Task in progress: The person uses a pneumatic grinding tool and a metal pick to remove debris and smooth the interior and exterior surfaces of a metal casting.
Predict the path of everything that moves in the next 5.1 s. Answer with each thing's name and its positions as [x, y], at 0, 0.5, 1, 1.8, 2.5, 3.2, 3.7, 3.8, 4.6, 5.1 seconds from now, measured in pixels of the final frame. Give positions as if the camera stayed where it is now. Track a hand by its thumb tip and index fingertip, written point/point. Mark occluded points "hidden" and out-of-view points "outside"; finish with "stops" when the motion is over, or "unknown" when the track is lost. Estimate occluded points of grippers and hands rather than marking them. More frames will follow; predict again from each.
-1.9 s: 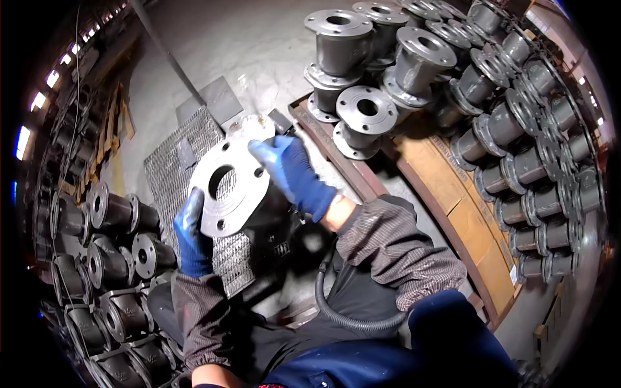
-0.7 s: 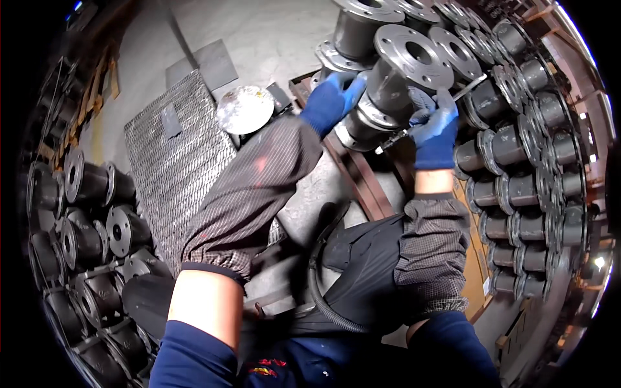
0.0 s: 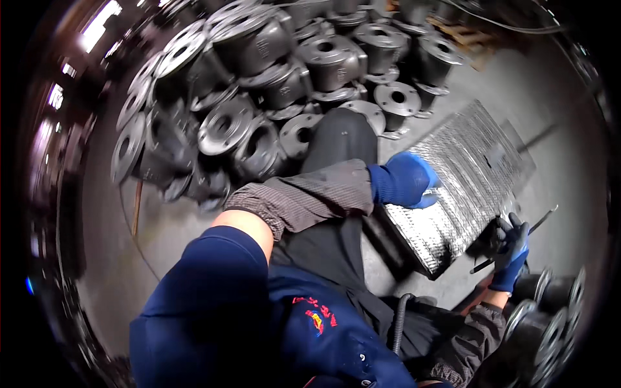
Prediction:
gray flanged metal valve casting: [241, 138] [241, 138] [242, 138] [294, 120] [470, 144] [439, 167] [435, 173] [435, 173] [451, 211] [441, 201]
long flat metal pick: [516, 239] [462, 129] [309, 173] [321, 121] [434, 185] [515, 249] [483, 239] [479, 239] [477, 240] [490, 230]
left hand: [432, 199]/[435, 185] [253, 143]/[234, 118] [270, 130]/[245, 111] [307, 125]/[300, 95] [480, 163]/[483, 137] [455, 188]/[463, 156] [427, 109]/[421, 120] [430, 123]/[424, 122] [470, 187]/[461, 181] [441, 162]/[433, 161]
right hand: [525, 223]/[508, 215] [468, 106]/[437, 89] [296, 127]/[294, 132] [317, 108]/[315, 112] [511, 171]/[513, 163] [511, 228]/[511, 218] [498, 212]/[480, 216] [495, 214]/[475, 216] [480, 223]/[470, 222] [481, 226]/[478, 216]

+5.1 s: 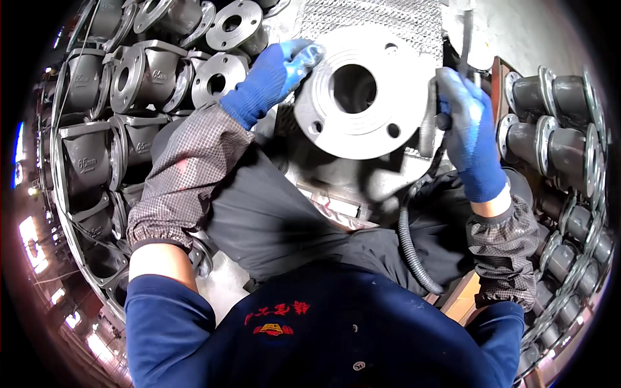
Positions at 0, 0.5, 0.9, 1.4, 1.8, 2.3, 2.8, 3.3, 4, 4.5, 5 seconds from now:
gray flanged metal valve casting: [364, 97] [341, 110] [326, 121] [332, 115] [334, 109] [321, 112] [331, 110] [335, 96] [329, 75] [317, 106] [319, 114]
long flat metal pick: [458, 87] [431, 101] [422, 109] [393, 113] [475, 93] [448, 95] hidden hidden [363, 125] [279, 135] [289, 229]
pneumatic grinder with ribbed hose: [406, 204] [406, 204] [406, 204] [406, 204] [406, 204] [406, 204] [406, 204] [428, 205] [312, 146] [261, 160] [264, 164]
left hand: [322, 52]/[317, 52] [281, 86]/[291, 65] [219, 66]/[236, 53] [329, 119]/[339, 81] [293, 88]/[276, 48] [274, 78]/[272, 53] [289, 94]/[295, 61] [286, 73]/[300, 44] [265, 56]/[282, 30] [271, 71]/[313, 51] [265, 90]/[302, 63]
right hand: [441, 90]/[427, 77] [411, 100]/[398, 89] [405, 101]/[389, 87] [377, 77]/[366, 85] [477, 50]/[442, 52] [447, 60]/[412, 79] [481, 120]/[484, 124] [437, 176]/[441, 175] [312, 160]/[306, 109] [289, 149]/[309, 131] [296, 121]/[261, 158]

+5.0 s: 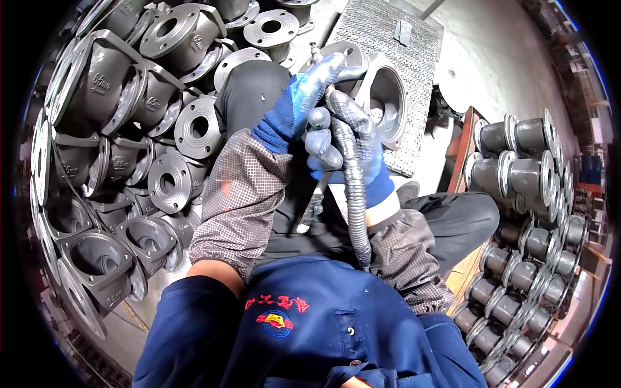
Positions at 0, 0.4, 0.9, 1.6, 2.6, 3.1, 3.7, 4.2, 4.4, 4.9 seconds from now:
gray flanged metal valve casting: [369, 95] [368, 88] [356, 95] [368, 96] [367, 103] [369, 102] [366, 102] [312, 96] [309, 98] [324, 89]
long flat metal pick: [319, 189] [396, 133] [487, 139] [429, 109] [414, 112] [423, 116] [416, 111] [446, 116] [444, 116] [436, 106]
pneumatic grinder with ribbed hose: [336, 112] [336, 116] [430, 94] [402, 115] [394, 118] [398, 116] [398, 116] [404, 108] [399, 106] [384, 104]
left hand: [331, 68]/[353, 62] [321, 46]/[348, 54] [344, 74]/[341, 50] [333, 86]/[349, 73] [347, 87]/[346, 54] [347, 85]/[348, 52] [331, 86]/[337, 64] [257, 69]/[269, 64] [260, 76]/[267, 66] [274, 63]/[288, 63]
right hand: [348, 97]/[316, 116] [355, 134]/[350, 98] [451, 110]/[441, 94] [407, 103]/[392, 108] [393, 117]/[387, 114] [398, 116]/[390, 116] [397, 115]/[389, 111] [438, 101]/[412, 100] [435, 103]/[410, 102] [416, 90]/[395, 84]

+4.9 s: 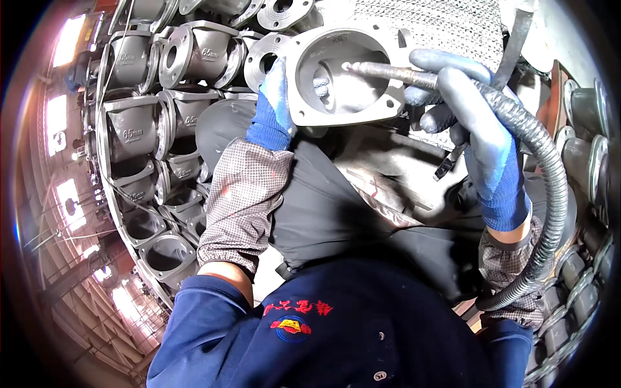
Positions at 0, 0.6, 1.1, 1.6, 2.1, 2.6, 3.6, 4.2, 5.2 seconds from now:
gray flanged metal valve casting: [345, 76] [405, 77] [405, 77] [405, 77] [405, 77] [405, 77] [393, 90] [395, 92] [398, 93]
long flat metal pick: [493, 97] [517, 109] [470, 116] [432, 124] [520, 132] [472, 186] [403, 179] [394, 180] [391, 177]
pneumatic grinder with ribbed hose: [432, 82] [466, 93] [394, 141] [440, 116] [497, 159] hidden hidden [454, 164] [454, 164]
left hand: [287, 56]/[309, 47] [319, 50]/[329, 41] [353, 68]/[421, 91] [463, 93]/[467, 117] [451, 152]/[457, 152] [456, 227]/[461, 235] [331, 42]/[355, 40] [331, 39]/[356, 41] [333, 44]/[352, 43]
right hand: [453, 72]/[423, 61] [458, 112]/[461, 70] [438, 128]/[389, 161] [434, 145]/[448, 148] [504, 133]/[503, 136] [487, 136]/[455, 117] [386, 145]/[372, 152] [367, 148]/[359, 145] [372, 131]/[368, 118]

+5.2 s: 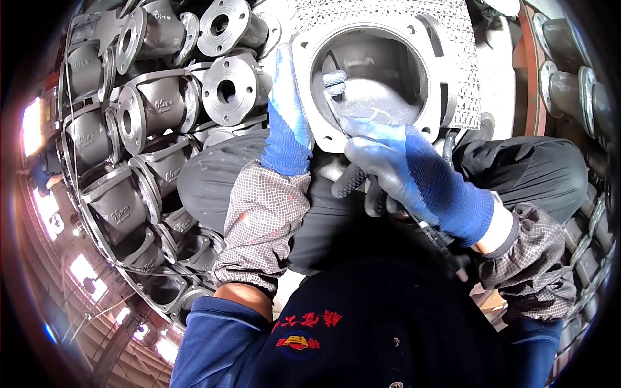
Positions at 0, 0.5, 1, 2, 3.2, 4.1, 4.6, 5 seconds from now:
gray flanged metal valve casting: [371, 84] [371, 84] [371, 84] [371, 79] [359, 69] [358, 73] [351, 74] [354, 44]
long flat metal pick: [390, 189] [384, 186] [385, 197] [371, 184] hidden hidden hidden [440, 58]
left hand: [283, 56]/[303, 45] [307, 64]/[298, 41] [313, 60]/[310, 43] [322, 58]/[315, 39] [372, 154]/[373, 107] [353, 140]/[345, 101] [274, 69]/[298, 61] [273, 24]/[296, 18]
right hand: [357, 150]/[347, 127] [352, 156]/[343, 128] [353, 163]/[346, 133] [343, 163]/[338, 139] [452, 30]/outside [446, 30]/outside [469, 25]/[452, 6] [432, 22]/[423, 19]

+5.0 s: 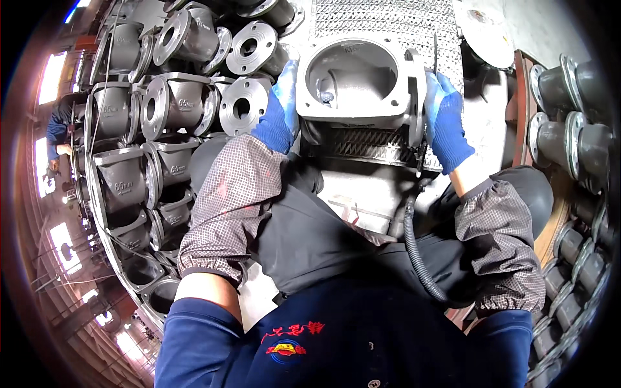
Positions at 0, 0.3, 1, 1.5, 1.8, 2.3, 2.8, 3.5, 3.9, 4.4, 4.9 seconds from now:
gray flanged metal valve casting: [357, 87] [354, 81] [371, 85] [358, 88] [355, 92] [346, 91] [370, 92] stops
long flat metal pick: [429, 107] [427, 102] [429, 132] [459, 155] [468, 163] [440, 146] [349, 105] [427, 150] [416, 128] [423, 124] [429, 132]
pneumatic grinder with ribbed hose: [409, 209] [409, 209] [409, 209] [429, 199] [448, 189] [372, 180] [344, 139] [411, 144] [407, 123] [412, 134] [416, 139]
left hand: [294, 59]/[313, 57] [284, 54]/[299, 50] [343, 58]/[345, 39] [386, 84]/[378, 64] [386, 88]/[378, 69] [363, 53]/[391, 79] [349, 39]/[389, 64] [374, 61]/[381, 48] [373, 62]/[382, 43] [370, 64]/[379, 44] [373, 79]/[381, 60]
right hand: [425, 74]/[420, 71] [420, 69]/[421, 66] [439, 71]/[427, 71] [445, 171]/[440, 175] [456, 158]/[449, 161] [404, 128]/[392, 109] [337, 122]/[368, 121] [407, 147]/[389, 149] [400, 116]/[388, 122] [405, 120]/[394, 128] [414, 131]/[396, 142]

